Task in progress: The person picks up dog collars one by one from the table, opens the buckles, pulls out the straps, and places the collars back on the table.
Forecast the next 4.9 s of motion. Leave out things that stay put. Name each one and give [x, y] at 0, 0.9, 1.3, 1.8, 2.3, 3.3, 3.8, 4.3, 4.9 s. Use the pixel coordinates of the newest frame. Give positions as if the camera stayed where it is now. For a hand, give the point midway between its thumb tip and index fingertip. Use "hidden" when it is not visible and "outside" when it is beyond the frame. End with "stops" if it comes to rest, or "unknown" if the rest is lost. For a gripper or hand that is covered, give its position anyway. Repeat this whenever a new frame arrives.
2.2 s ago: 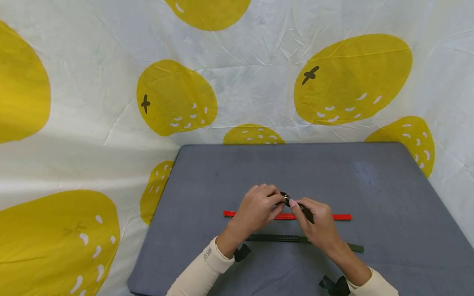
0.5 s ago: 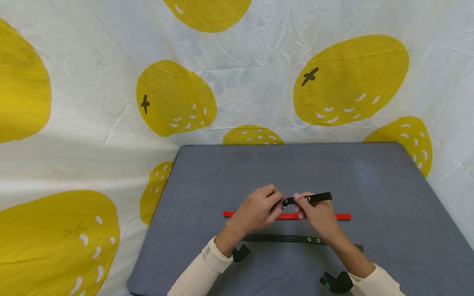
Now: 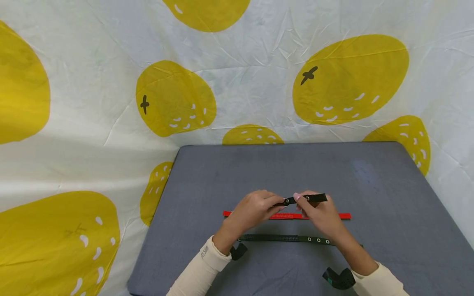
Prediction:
black dog collar: [289, 201] [280, 203] [278, 200] [275, 203] [274, 205] [279, 207] [281, 208] stops
left hand: [289, 208] [289, 206] [287, 203] [292, 208] [293, 213] [292, 213] stops
right hand: [302, 203] [302, 203] [301, 206] [298, 211] [298, 212] [305, 211] [299, 212] [299, 214] [304, 213]

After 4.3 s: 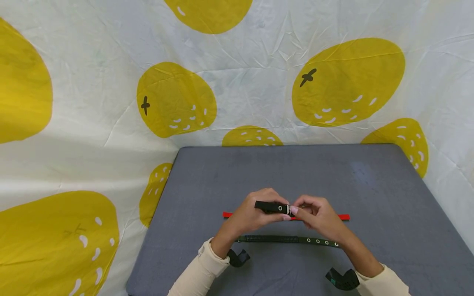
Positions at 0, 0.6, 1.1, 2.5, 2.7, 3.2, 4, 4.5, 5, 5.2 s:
black dog collar: [281, 209] [282, 210] [285, 207] [285, 206] [284, 209] [283, 212] [281, 219] [281, 221] stops

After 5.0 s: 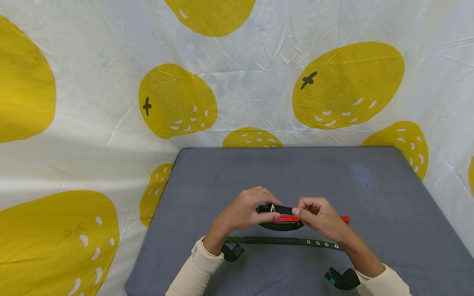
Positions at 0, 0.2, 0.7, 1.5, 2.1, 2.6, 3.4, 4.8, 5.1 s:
black dog collar: [281, 224] [280, 225] [281, 225] [281, 225] [282, 224] [284, 220] [291, 207] [287, 187] [287, 185]
left hand: [285, 214] [285, 214] [284, 212] [283, 211] [279, 206] [275, 202] [254, 182] [226, 178] [227, 179]
right hand: [304, 217] [305, 217] [306, 216] [310, 216] [312, 210] [315, 203] unknown

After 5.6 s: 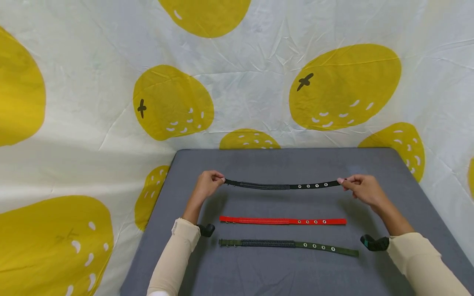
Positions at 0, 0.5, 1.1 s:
left hand: [229, 179] [233, 181] [237, 188]

